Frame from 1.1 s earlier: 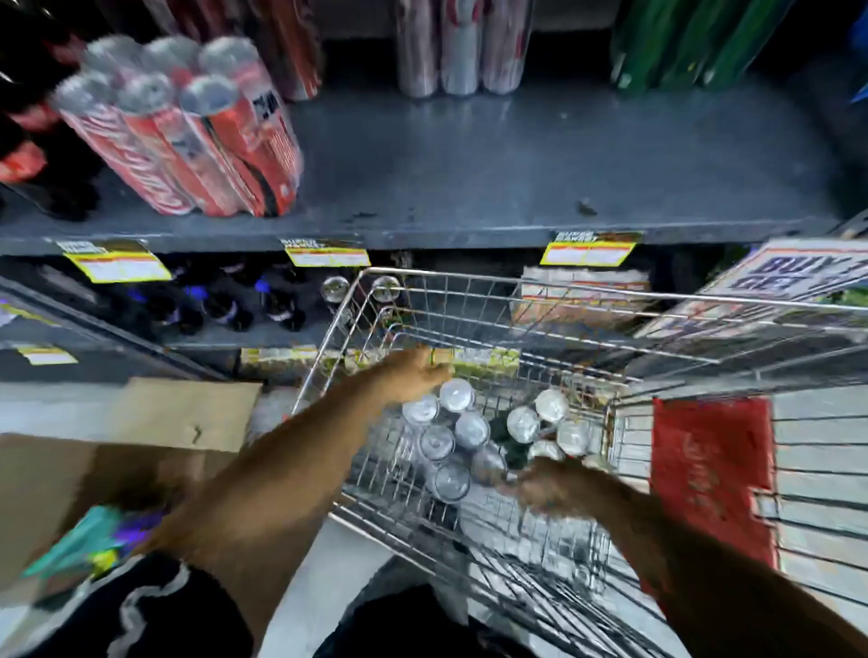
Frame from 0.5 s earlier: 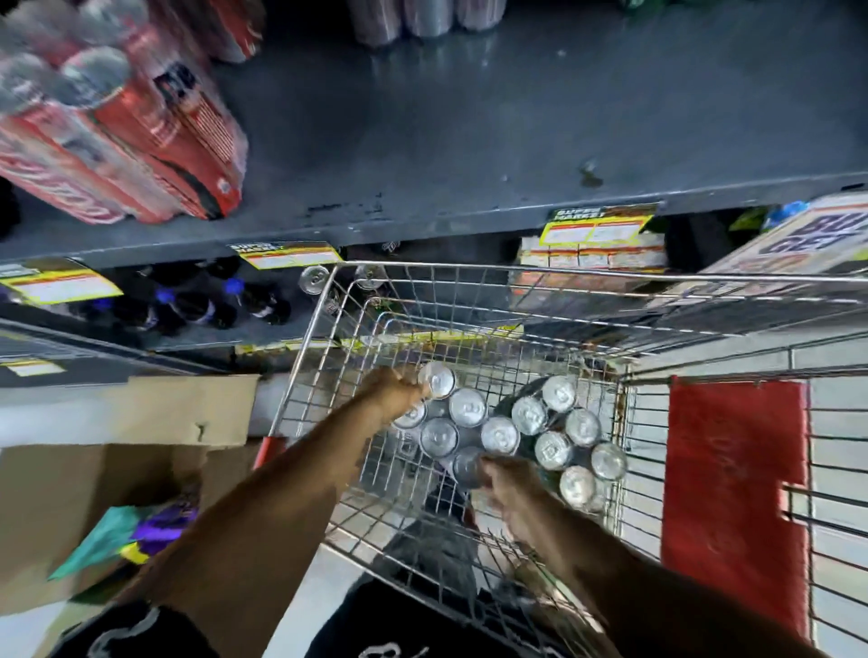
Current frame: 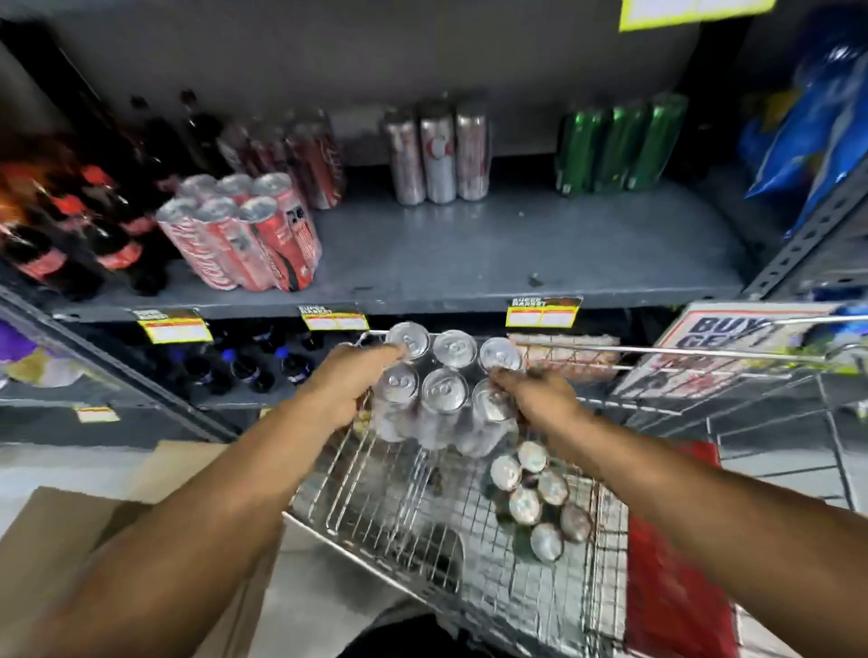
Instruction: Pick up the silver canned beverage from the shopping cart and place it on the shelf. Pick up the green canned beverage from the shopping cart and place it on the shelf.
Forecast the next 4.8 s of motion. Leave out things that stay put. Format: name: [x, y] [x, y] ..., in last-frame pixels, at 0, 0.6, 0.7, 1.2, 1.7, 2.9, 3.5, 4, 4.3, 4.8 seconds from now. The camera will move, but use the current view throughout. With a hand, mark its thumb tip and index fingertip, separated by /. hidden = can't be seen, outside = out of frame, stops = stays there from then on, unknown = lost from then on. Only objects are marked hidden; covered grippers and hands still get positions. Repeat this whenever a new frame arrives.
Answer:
six-pack of silver cans: [445, 388] [393, 222] [385, 222] [375, 223] stops
six-pack of green cans: [534, 499] [534, 499] [534, 499] [534, 499] [534, 499] [523, 425] [550, 204] [544, 211] [551, 213] [653, 207]
left hand: [411, 344]/[407, 351] [338, 167]/[338, 185] [330, 170]/[326, 188] [342, 220]/[322, 230] [487, 404]/[467, 397] [496, 397]/[494, 406] [517, 162]/[491, 176] [526, 250]/[503, 237] [520, 262]/[496, 249] [617, 253]/[588, 235]
right hand: [488, 361]/[495, 385] [429, 177]/[446, 192] [418, 183]/[435, 193] [436, 183]/[449, 207] [568, 400]/[564, 402] [565, 392]/[575, 414] [594, 147]/[608, 169] [567, 236]/[601, 203] [575, 259]/[603, 222] [674, 254]/[709, 219]

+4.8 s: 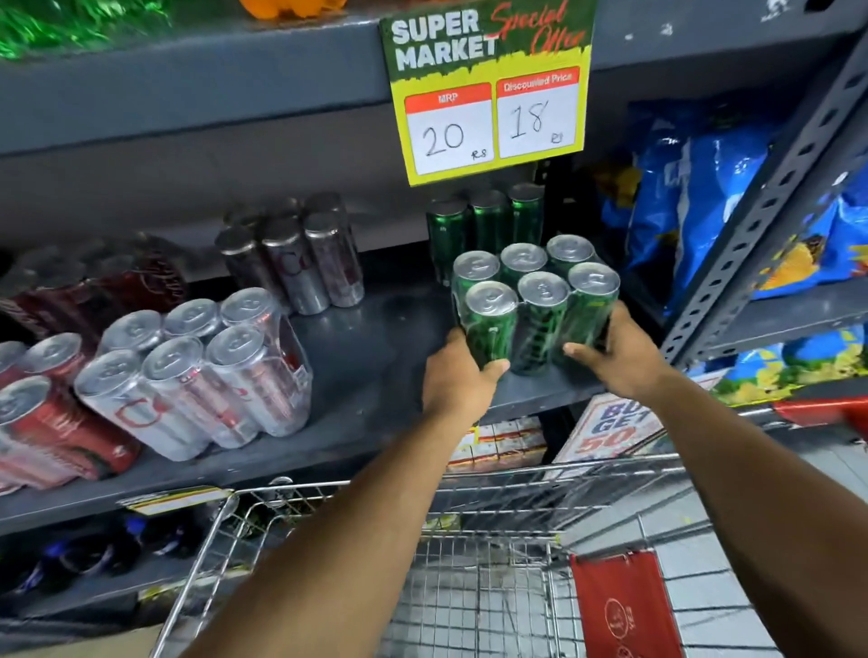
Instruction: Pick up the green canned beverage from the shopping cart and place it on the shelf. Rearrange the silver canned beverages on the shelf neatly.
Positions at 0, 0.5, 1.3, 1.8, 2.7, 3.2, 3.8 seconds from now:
six-pack of silver cans: [197, 374] [197, 374] [197, 374] [197, 374] [260, 368] [303, 361] [293, 363]
six-pack of green cans: [530, 304] [533, 307] [541, 320] stops
left hand: [504, 360]/[472, 339] [512, 368]/[479, 354] [495, 380]/[470, 361] [150, 469]/[124, 453] [229, 430]/[210, 407] [274, 425]/[244, 397] [262, 429]/[231, 397]
right hand: [565, 346]/[591, 302] [568, 348]/[587, 302] [580, 360]/[600, 320] [373, 453]/[371, 403] [308, 414]/[326, 367] [349, 405]/[376, 356] [339, 411]/[367, 361]

